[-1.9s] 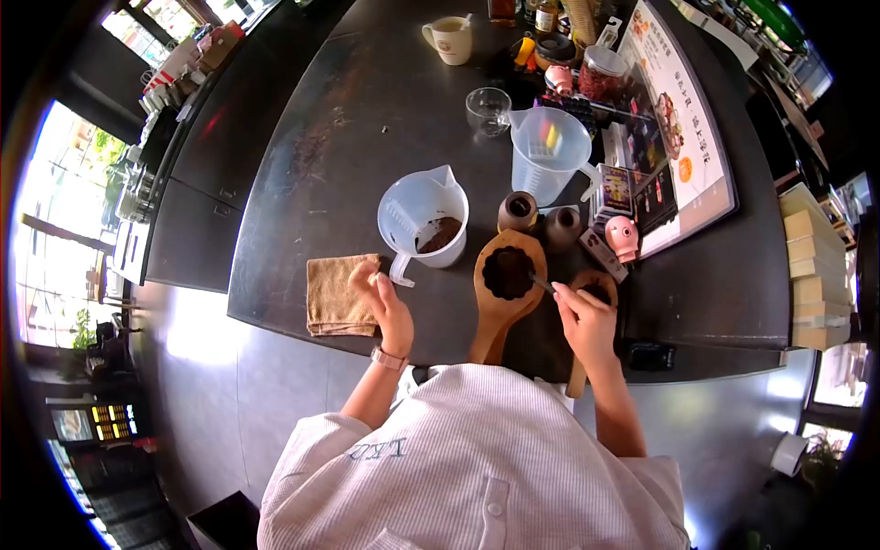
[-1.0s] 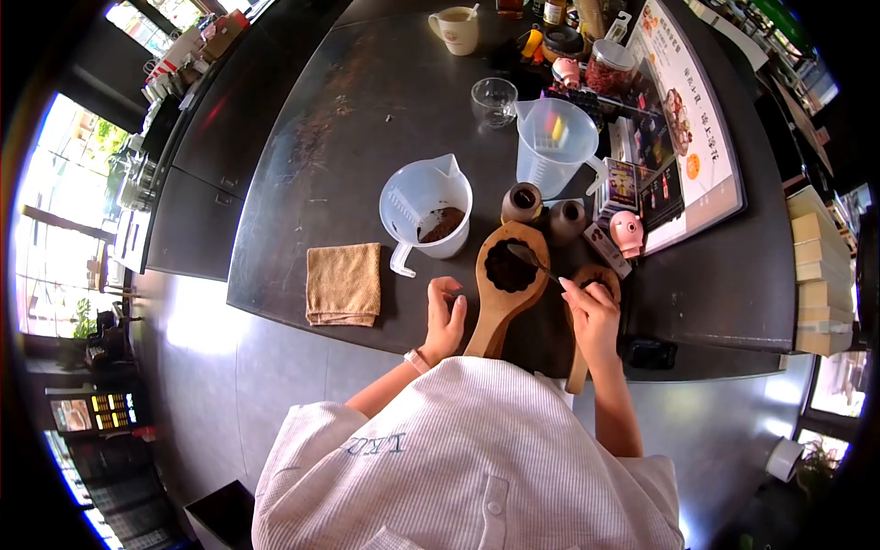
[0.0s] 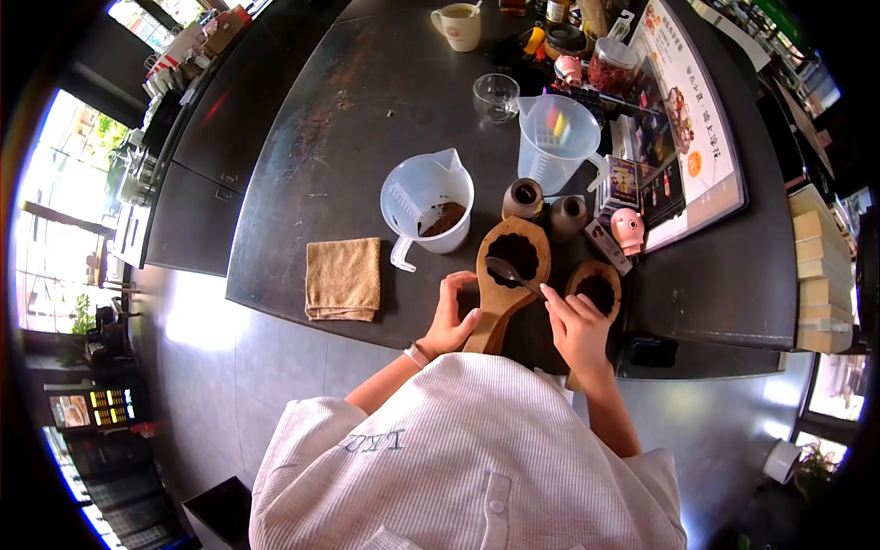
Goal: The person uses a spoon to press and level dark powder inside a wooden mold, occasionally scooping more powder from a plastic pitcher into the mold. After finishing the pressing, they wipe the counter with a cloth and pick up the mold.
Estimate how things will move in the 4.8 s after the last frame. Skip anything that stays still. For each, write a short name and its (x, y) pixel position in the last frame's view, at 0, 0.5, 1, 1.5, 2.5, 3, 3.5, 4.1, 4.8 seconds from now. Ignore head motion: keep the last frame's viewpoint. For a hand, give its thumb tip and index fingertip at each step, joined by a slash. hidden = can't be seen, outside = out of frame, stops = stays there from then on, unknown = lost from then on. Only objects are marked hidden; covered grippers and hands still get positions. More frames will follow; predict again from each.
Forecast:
metal spoon: (518, 278) (545, 261) (538, 265) (541, 277) (542, 252) (528, 267) (536, 259) stops
left hand: (481, 313)/(471, 276) (481, 313)/(472, 277) (481, 313)/(472, 277) (480, 312)/(472, 275) (480, 312)/(471, 278) (481, 312)/(472, 277) (480, 312)/(472, 277) (487, 315)/(470, 272) (508, 325)/(473, 262)
right hand: (552, 305)/(548, 287) (571, 292)/(568, 273) (568, 300)/(563, 280) (575, 308)/(568, 287) (574, 284)/(564, 262) (565, 295)/(554, 276) (572, 291)/(562, 271) (572, 298)/(566, 278) (553, 310)/(554, 284)

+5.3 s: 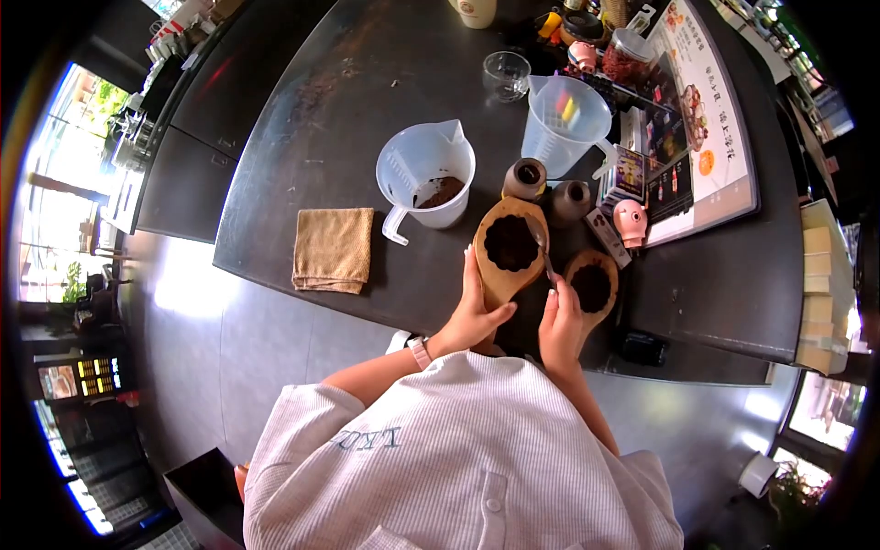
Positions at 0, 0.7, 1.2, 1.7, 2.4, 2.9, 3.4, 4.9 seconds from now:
metal spoon: (543, 250) (560, 230) (549, 227) (562, 251) (596, 302) (539, 260) (516, 254) hidden
plastic pitcher with dark powder: (426, 173) (426, 173) (426, 173) (426, 173) (426, 173) (426, 173) (426, 173) (418, 220)
wooden paddle mold with scalloped hole: (591, 290) (591, 290) (591, 290) (591, 290) (589, 292) (531, 248) (515, 248) (516, 246)
left hand: (504, 301)/(468, 244) (482, 242)/(483, 213) (477, 241)/(485, 213) (475, 247)/(482, 217) (427, 263)/(435, 226) (442, 269)/(456, 235) (409, 273)/(414, 266) (403, 272)/(381, 284)
right hand: (552, 293)/(557, 271) (552, 269)/(547, 272) (543, 271)/(541, 270) (558, 294)/(564, 287) (568, 338)/(586, 340) (505, 307)/(528, 313) (489, 297)/(510, 308) (426, 232)/(431, 237)

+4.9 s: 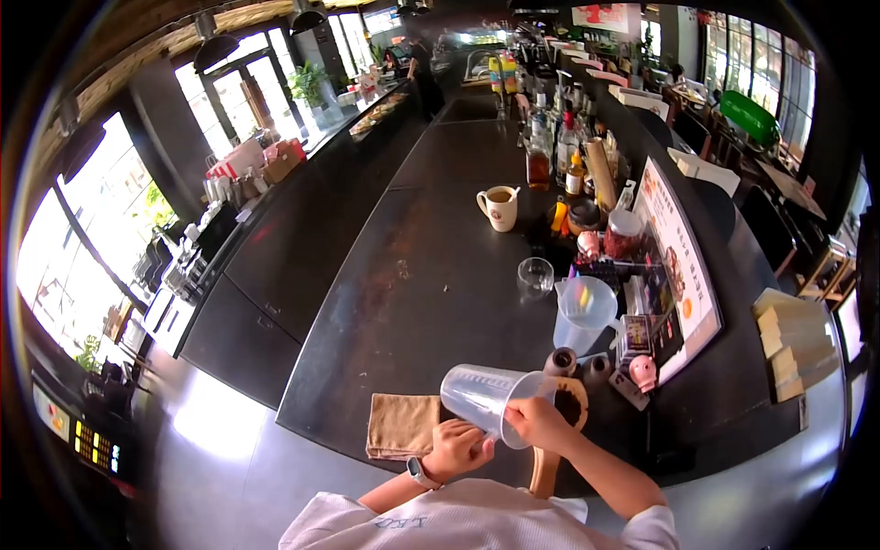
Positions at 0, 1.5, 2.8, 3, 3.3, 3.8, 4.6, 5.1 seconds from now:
metal spoon: hidden (576, 404) (583, 409) (584, 409) (554, 393) (496, 420) (537, 395) (538, 398)
plastic pitcher with dark powder: (495, 403) (486, 385) (477, 386) (486, 391) (498, 389) (501, 412) (518, 402) (516, 399)
left hand: (487, 439)/(471, 448) (453, 403)/(450, 421) (443, 410)/(440, 430) (452, 418)/(444, 432) (470, 422)/(453, 430) (486, 454)/(462, 452) (479, 431)/(468, 430) (484, 430)/(466, 432)
right hand: (501, 411)/(502, 414) (600, 412)/(592, 409) (605, 442)/(600, 423) (608, 433)/(605, 421) (593, 415)/(584, 400) (513, 442)/(503, 426) (571, 408)/(562, 402) (572, 413)/(563, 405)

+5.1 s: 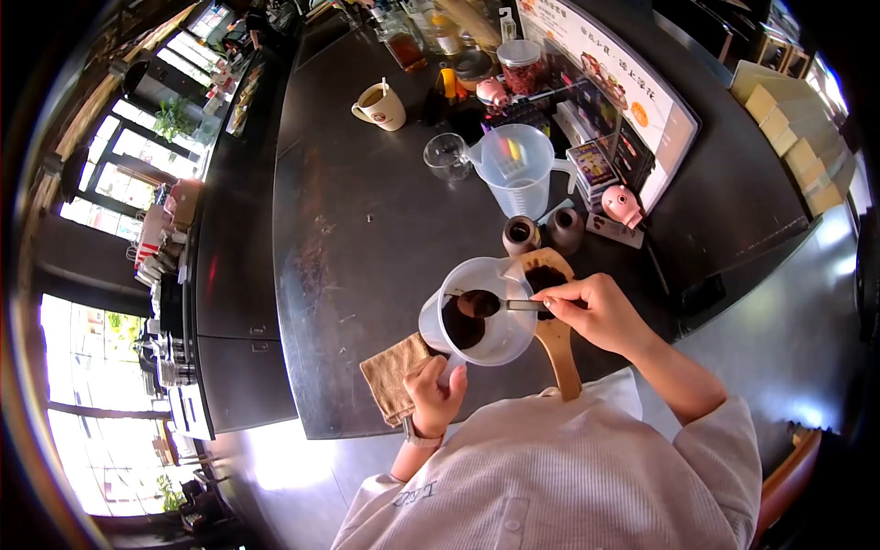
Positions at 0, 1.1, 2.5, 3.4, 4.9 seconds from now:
metal spoon: (500, 304) (529, 286) (570, 286) stops
plastic pitcher with dark powder: (480, 312) (475, 302) (449, 303) (433, 282) (432, 282)
left hand: (462, 365)/(445, 375) (457, 354)/(444, 364) (420, 351)/(417, 348) (415, 338)/(420, 335) (534, 342)/(513, 315)
right hand: (551, 303)/(537, 297) (577, 288)/(567, 282) (617, 316)/(595, 298) (611, 309)/(596, 295) (607, 316)/(595, 295)

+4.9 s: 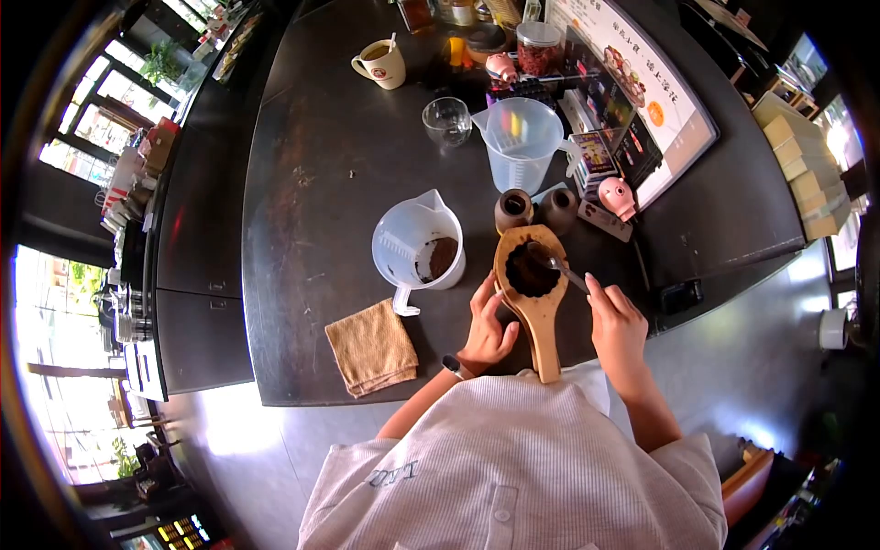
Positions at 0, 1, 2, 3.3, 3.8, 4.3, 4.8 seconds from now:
right hand: (597, 302)/(589, 279) (577, 315)/(561, 283) (576, 311)/(560, 278) (576, 303)/(564, 274) (587, 299)/(579, 272) (575, 291)/(574, 283) (576, 290)/(577, 284)

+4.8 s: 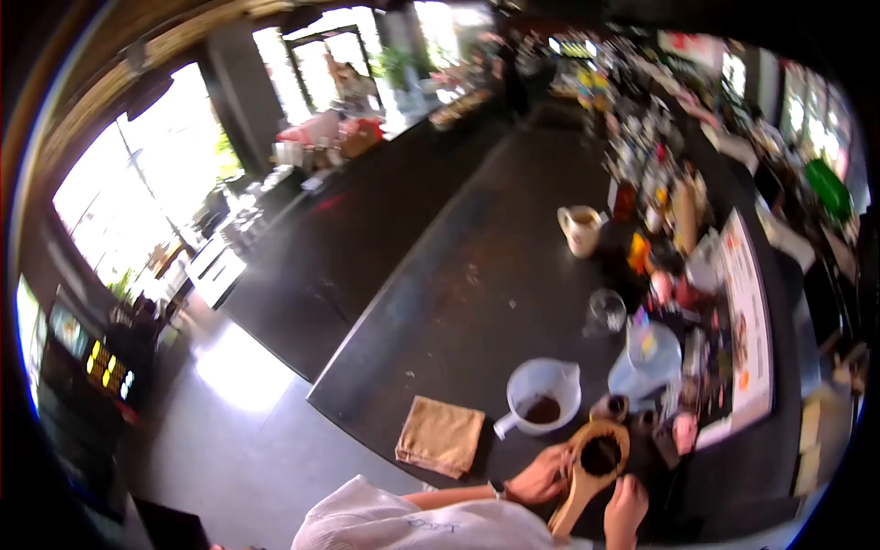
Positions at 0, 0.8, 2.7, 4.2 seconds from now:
metal spoon: (613, 462) (620, 446) (610, 455) (614, 462)
right hand: (619, 483)/(622, 480) (639, 474)/(635, 452) (605, 493)/(615, 464) (614, 495)/(619, 471)

